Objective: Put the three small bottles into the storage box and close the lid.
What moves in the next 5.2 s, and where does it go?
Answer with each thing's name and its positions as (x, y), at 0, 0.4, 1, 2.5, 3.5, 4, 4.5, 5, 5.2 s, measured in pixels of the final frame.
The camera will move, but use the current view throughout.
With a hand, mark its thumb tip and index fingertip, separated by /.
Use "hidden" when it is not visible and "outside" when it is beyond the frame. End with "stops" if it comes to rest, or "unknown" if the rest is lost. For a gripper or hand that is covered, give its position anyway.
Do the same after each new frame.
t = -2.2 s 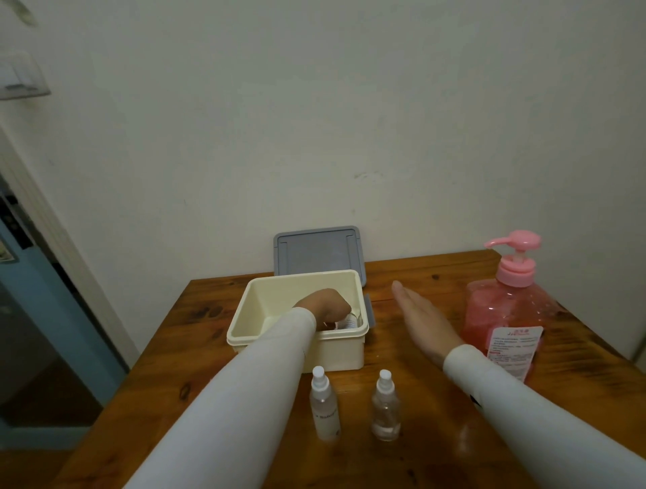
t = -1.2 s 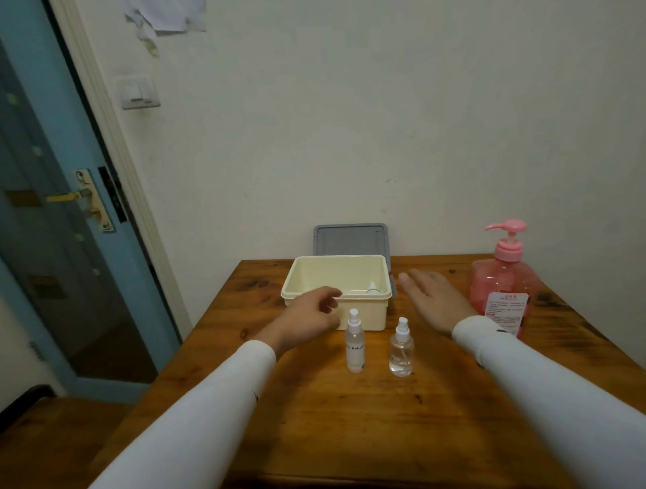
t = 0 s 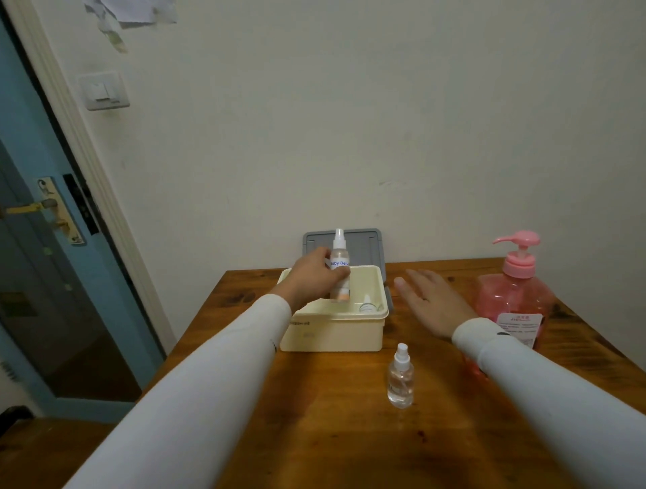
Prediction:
small spray bottle with white-and-peach label: (340, 269) (348, 292) (353, 313) (351, 308) stops
small clear spray bottle: (401, 380) (401, 380) (401, 380) (402, 378) (333, 265) (332, 300) (336, 311) stops
left hand: (348, 267)/(339, 260) (357, 292)/(349, 286) (358, 310)/(351, 309) (409, 383)/(392, 337) (342, 265)/(337, 263) (340, 300)/(330, 300) (339, 303)/(332, 303) (343, 263)/(338, 265) (330, 245)/(321, 235)
right hand: (398, 278)/(406, 267) (394, 271)/(401, 263) (393, 276)/(399, 270) (415, 307)/(420, 293) (402, 290)/(409, 280) (393, 283)/(397, 276) (390, 286)/(396, 280) (388, 277)/(394, 272) (384, 265)/(388, 267)

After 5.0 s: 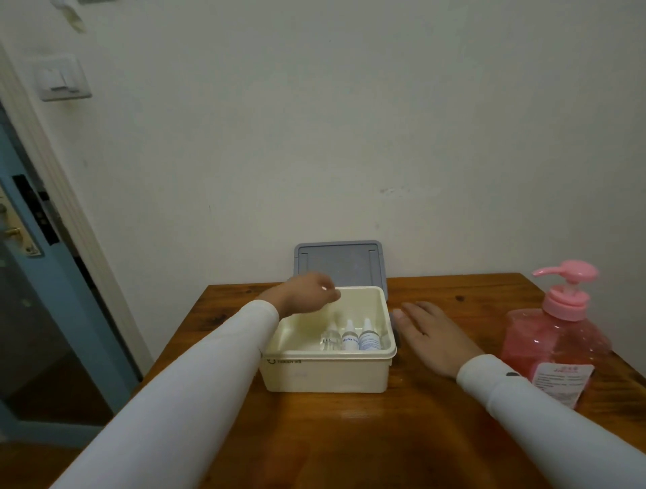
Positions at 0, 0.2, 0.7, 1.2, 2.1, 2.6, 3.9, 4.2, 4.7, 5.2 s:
gray plastic lid: (340, 266) (340, 266) (340, 266) (339, 272) (332, 232) (317, 288) (325, 319) stops
left hand: (339, 288)/(333, 288) (324, 267)/(313, 253) (296, 262)/(282, 256) (295, 262)/(288, 270) (286, 223)/(289, 228) (268, 278)/(272, 286) (285, 313)/(277, 289) (297, 309)/(287, 289) (300, 313)/(289, 294) (299, 309)/(286, 287)
right hand: (394, 309)/(400, 300) (389, 294)/(392, 292) (378, 261)/(383, 271) (375, 256)/(380, 268) (377, 214)/(373, 232) (360, 269)/(368, 276) (360, 308)/(386, 308) (350, 301)/(368, 281) (347, 309)/(368, 290) (360, 302)/(367, 293)

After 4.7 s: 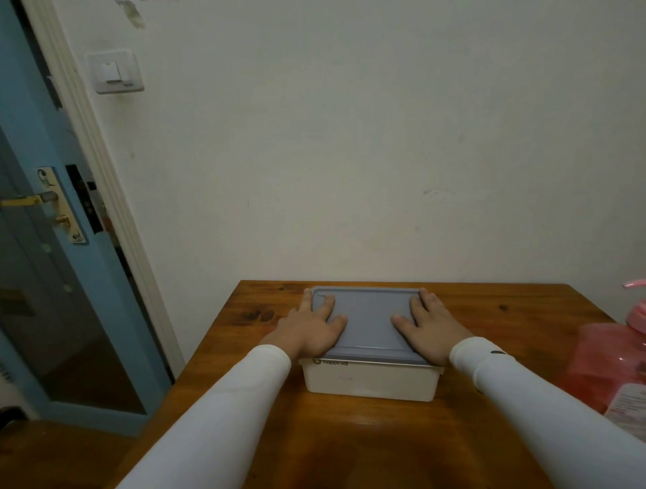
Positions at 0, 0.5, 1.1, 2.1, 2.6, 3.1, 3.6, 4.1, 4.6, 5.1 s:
gray plastic lid: (369, 323) (369, 323) (371, 322) (370, 322) (370, 320) (369, 323) (378, 307) (379, 281) (377, 267) (376, 264)
cream plastic storage box: (370, 368) (370, 368) (370, 368) (370, 368) (370, 368) (369, 366) (376, 350) (378, 320) (376, 303) (375, 298)
left hand: (345, 313)/(332, 293) (345, 309)/(328, 286) (312, 318)/(306, 324) (303, 321)/(305, 316) (316, 314)/(313, 316) (340, 377)/(318, 306) (345, 352)/(326, 295) (352, 318)/(338, 277) (351, 300)/(339, 267) (351, 297)/(339, 265)
right hand: (394, 312)/(412, 294) (408, 305)/(412, 297) (433, 305)/(428, 321) (429, 320)/(426, 323) (405, 318)/(434, 307) (395, 382)/(427, 306) (406, 355)/(423, 311) (402, 320)/(418, 287) (398, 300)/(413, 273) (397, 297)/(413, 270)

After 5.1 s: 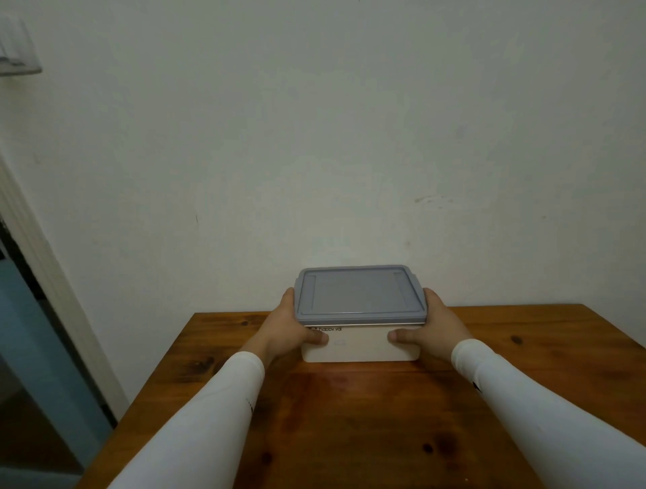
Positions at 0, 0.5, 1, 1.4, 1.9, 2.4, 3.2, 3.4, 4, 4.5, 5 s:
pink pump soap bottle: outside outside outside outside outside outside (549, 354) (514, 326) (453, 275) (442, 270) (441, 270)
left hand: (329, 339)/(313, 294) (310, 332)/(303, 289) (344, 338)/(316, 286) (406, 408)/(352, 327) outside/(406, 373) (517, 470)/(434, 366) (401, 347)/(367, 306) (384, 320)/(354, 290) (372, 281)/(351, 261) (363, 275)/(343, 255) (357, 278)/(338, 260)
right hand: (388, 337)/(406, 298) (384, 337)/(404, 294) (420, 382)/(454, 291) outside/(528, 371) outside outside (538, 368)/(638, 306) (495, 330)/(576, 275) (436, 272)/(490, 235) (422, 270)/(471, 235) (416, 269)/(475, 230)

